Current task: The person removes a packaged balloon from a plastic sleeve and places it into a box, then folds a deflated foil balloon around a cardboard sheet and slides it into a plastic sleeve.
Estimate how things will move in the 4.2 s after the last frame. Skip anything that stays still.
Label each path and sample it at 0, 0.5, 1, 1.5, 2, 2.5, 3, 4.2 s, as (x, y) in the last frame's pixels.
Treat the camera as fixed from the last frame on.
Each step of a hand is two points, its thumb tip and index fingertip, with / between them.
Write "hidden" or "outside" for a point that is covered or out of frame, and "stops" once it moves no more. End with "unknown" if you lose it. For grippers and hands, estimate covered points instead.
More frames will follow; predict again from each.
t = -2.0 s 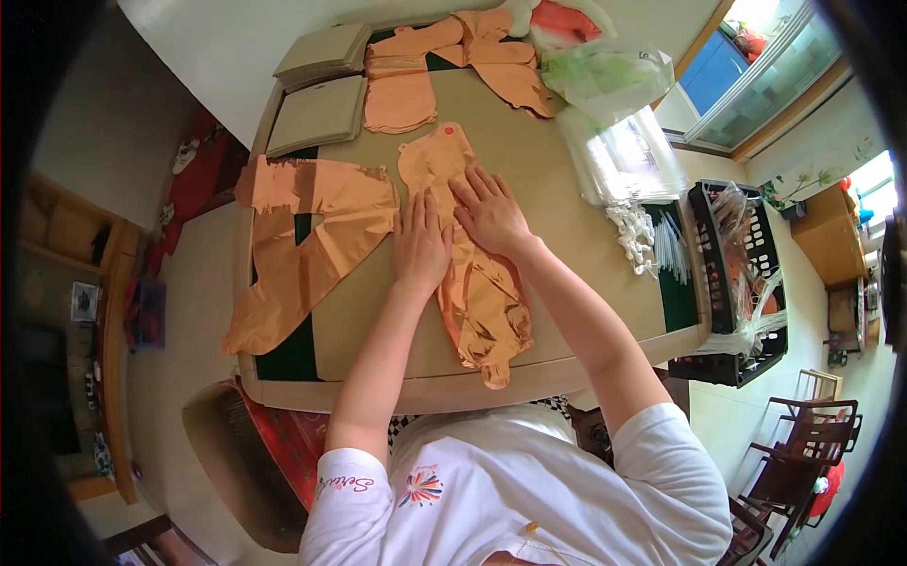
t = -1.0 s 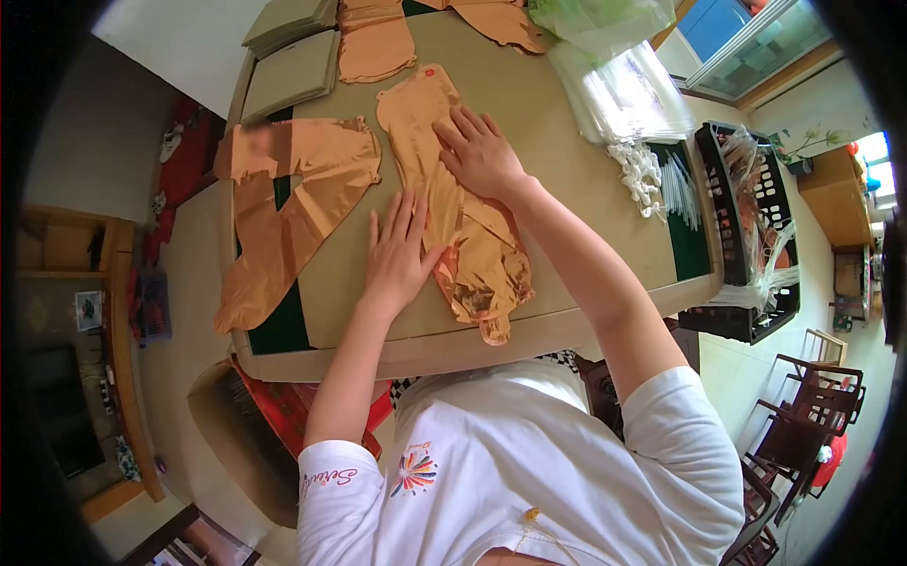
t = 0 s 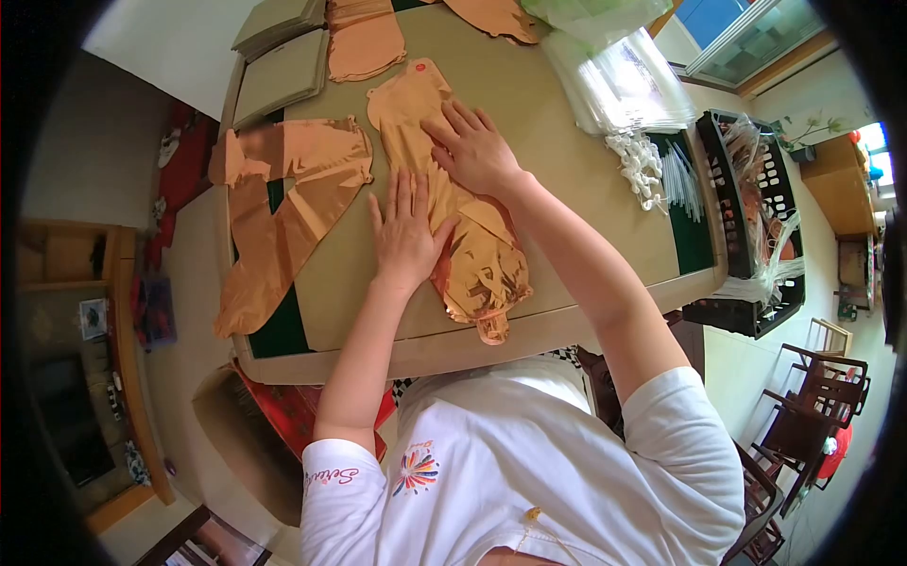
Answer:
rose-gold foil balloon: (448, 198) (449, 199) (449, 198) (449, 199) (448, 197) (448, 197) (447, 199) (463, 179)
left hand: (451, 217)/(418, 174) (454, 276)/(433, 221) unknown

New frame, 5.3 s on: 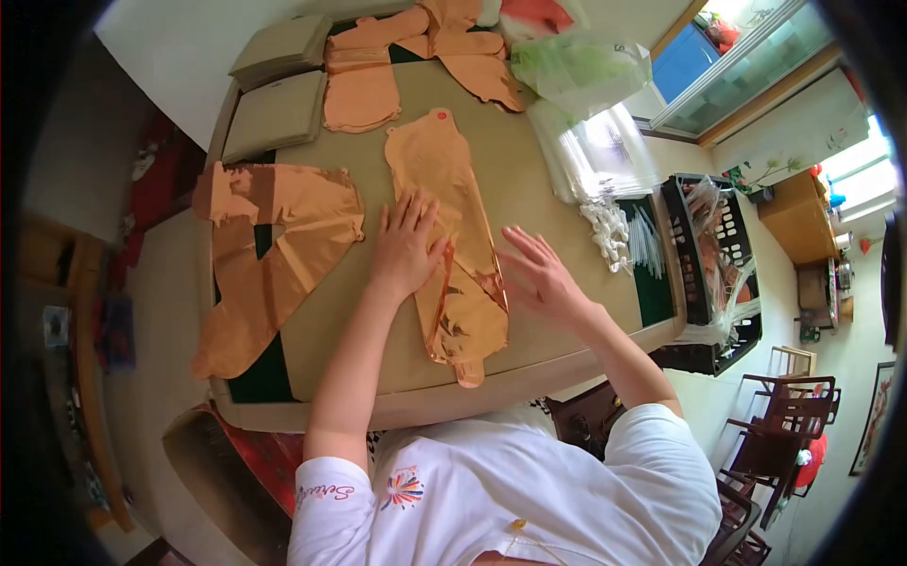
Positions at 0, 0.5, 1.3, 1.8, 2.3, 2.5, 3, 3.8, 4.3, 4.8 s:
rose-gold foil balloon: (451, 243) (445, 245) (447, 245) (427, 251) stops
left hand: (443, 236)/(433, 200) (443, 247)/(432, 207) (440, 269)/(433, 251) (360, 293)/(353, 296) (436, 356)/(442, 337) (444, 361)/(455, 339) (436, 355)/(447, 340) (443, 354)/(444, 348) (459, 399)/(468, 387) (461, 403)/(471, 389)
right hand: (504, 288)/(495, 248) (448, 201)/(448, 168) (473, 278)/(466, 237) (469, 278)/(464, 243) (469, 280)/(466, 245) (469, 279)/(466, 245) (470, 277)/(466, 244) (471, 274)/(469, 245) (469, 298)/(456, 276) (452, 338)/(434, 319)

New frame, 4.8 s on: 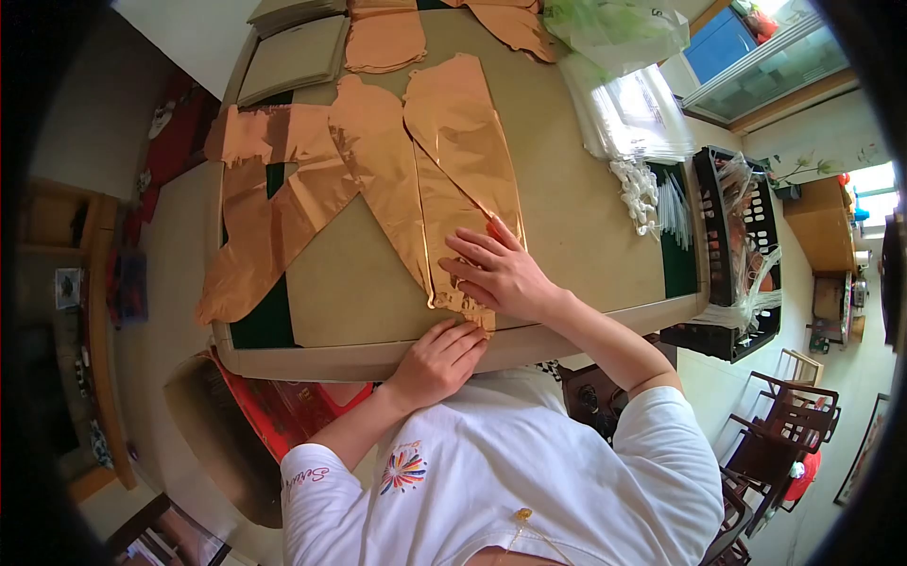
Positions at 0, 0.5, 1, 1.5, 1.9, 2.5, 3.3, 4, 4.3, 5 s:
rose-gold foil balloon: (445, 195) (446, 194) (447, 192) (447, 191) (448, 190) (448, 179) stops
left hand: (471, 358)/(483, 343) (470, 342)/(480, 327) (460, 218)/(463, 197) (460, 223)/(465, 201) (469, 188)/(468, 165) (471, 195)/(473, 171) (482, 142)/(476, 116) (483, 144)/(479, 117) (485, 142)/(484, 117) (485, 147)/(486, 121)
right hand: (466, 286)/(448, 263) (489, 218)/(488, 181) (476, 161)/(470, 138) (475, 155)/(475, 128) (475, 157)/(474, 129) (482, 122)/(486, 96) (492, 119)/(491, 94) (499, 94)/(494, 73) (509, 158)/(500, 128) (503, 161)/(498, 129)

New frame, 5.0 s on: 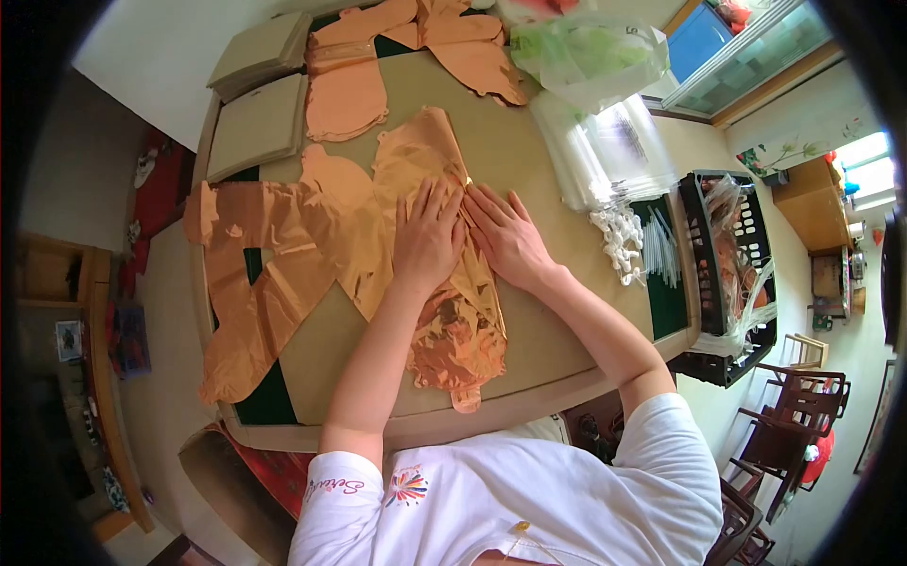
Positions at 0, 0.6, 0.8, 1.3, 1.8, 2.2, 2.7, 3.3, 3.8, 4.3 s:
left hand: (457, 219)/(455, 189) (457, 218)/(456, 188) (459, 220)/(457, 189) (459, 220)/(453, 189) (456, 220)/(447, 188) (449, 206)/(455, 177) (446, 199)/(464, 169) (430, 140)/(455, 111) (437, 148)/(453, 126) (370, 156)/(360, 155)
right hand: (477, 231)/(468, 198) (521, 336)/(505, 322) (526, 357)/(514, 349) (472, 228)/(465, 192) stops

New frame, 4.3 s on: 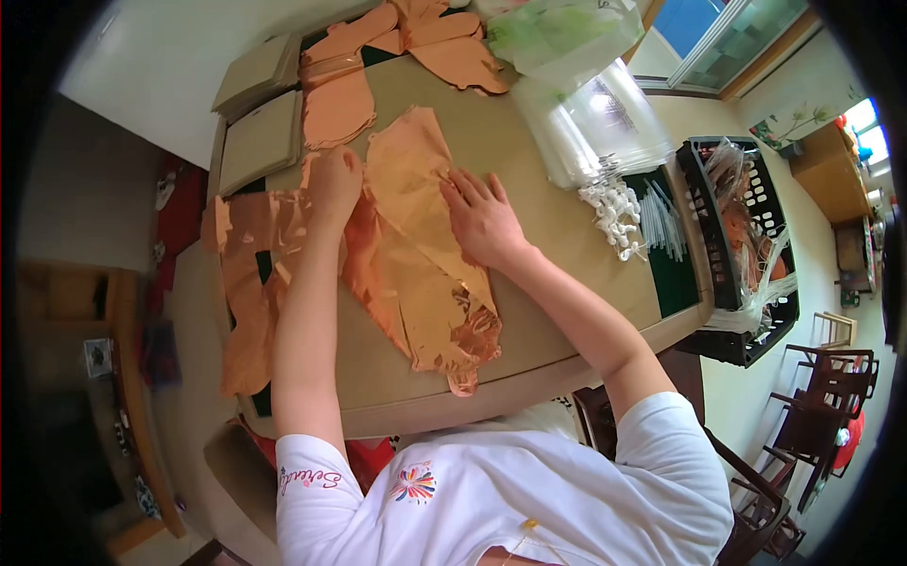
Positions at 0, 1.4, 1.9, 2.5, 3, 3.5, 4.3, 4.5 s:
rose-gold foil balloon: (417, 249) (425, 251) (421, 255) (435, 260) stops
left hand: (359, 157)/(351, 157) (417, 188)/(413, 165) (294, 205)/(298, 203) (376, 160)/(379, 147) (383, 236)/(378, 205) (410, 232)/(393, 204) (390, 212)/(380, 192) (390, 217)/(380, 193)
right hand: (457, 212)/(449, 184) (440, 198)/(428, 171) (437, 198)/(429, 171) (437, 198)/(427, 172) (436, 200)/(428, 175) (436, 193)/(429, 160) (432, 204)/(427, 178) (432, 204)/(427, 178)

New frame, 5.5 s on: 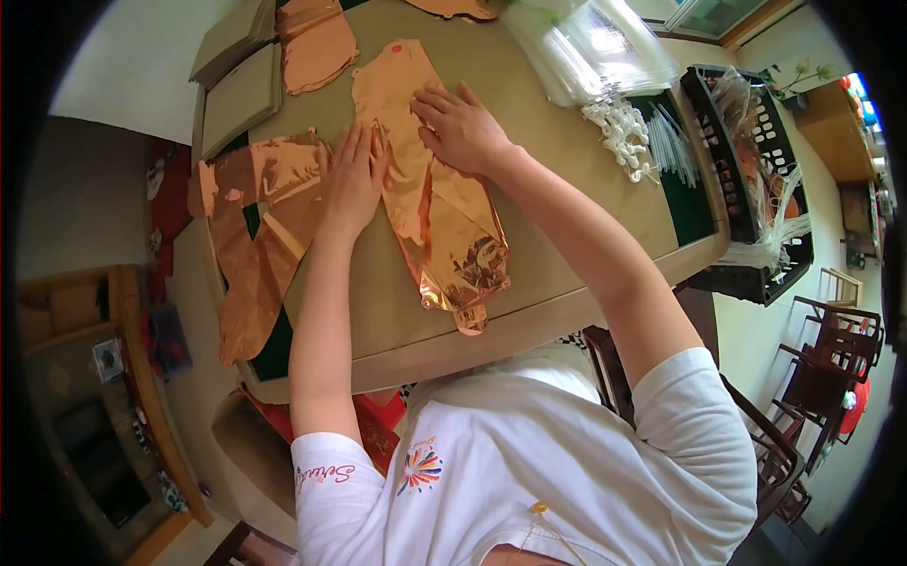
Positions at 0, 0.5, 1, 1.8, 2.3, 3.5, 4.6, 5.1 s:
brown cardboard sheet: (242, 98) (242, 98) (242, 98) (242, 98) (242, 98) (239, 97) (427, 62) (437, 160)
brown cardboard sheet: hidden hidden hidden hidden hidden hidden (276, 154) (226, 117)
left hand: (386, 161)/(366, 130) (420, 280)/(393, 187) (411, 297)/(393, 213) (427, 301)/(404, 239) (388, 180)/(374, 155) (254, 115)/(256, 111) (303, 208)/(306, 196) (252, 155)/(256, 156)
right hand: (423, 128)/(417, 103) (423, 129)/(417, 103) (423, 127)/(417, 103) (423, 128)/(415, 107) (421, 127)/(412, 103) (428, 114)/(422, 83) (486, 98)/(480, 108) (491, 155)/(490, 144)

